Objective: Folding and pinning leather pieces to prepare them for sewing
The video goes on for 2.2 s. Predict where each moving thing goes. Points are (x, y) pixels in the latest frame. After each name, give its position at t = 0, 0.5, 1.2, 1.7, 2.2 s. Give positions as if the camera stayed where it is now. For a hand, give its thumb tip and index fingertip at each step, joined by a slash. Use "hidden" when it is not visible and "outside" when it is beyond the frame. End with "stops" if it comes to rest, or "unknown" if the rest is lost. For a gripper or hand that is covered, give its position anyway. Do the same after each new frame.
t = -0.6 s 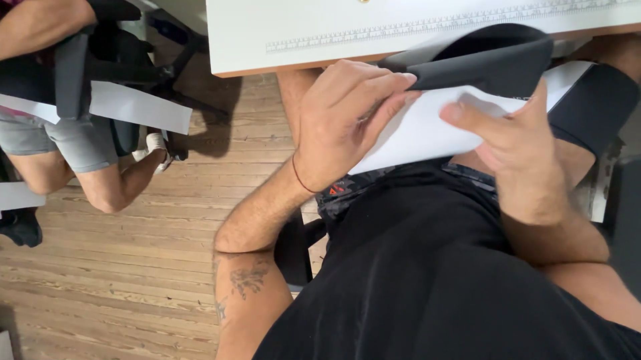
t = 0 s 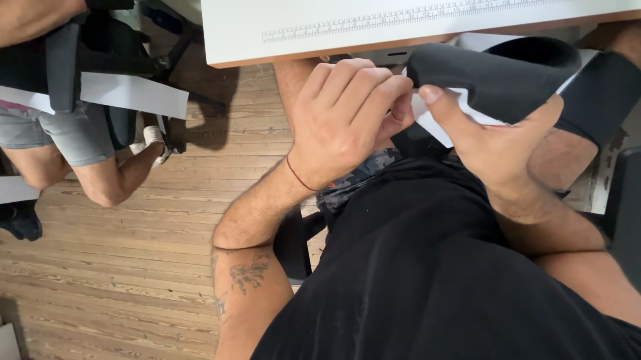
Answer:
black leather piece with white lining: (471, 92) (471, 81) (462, 94) (486, 79) (477, 100)
left hand: (403, 82)/(402, 86) (376, 67)/(373, 73) (393, 82)/(389, 91) (415, 83)/(405, 67) (416, 89)/(406, 80)
right hand: (433, 85)/(495, 72) (445, 73)/(518, 55) (426, 104)/(513, 89) (456, 77)/(532, 64) (434, 97)/(540, 114)

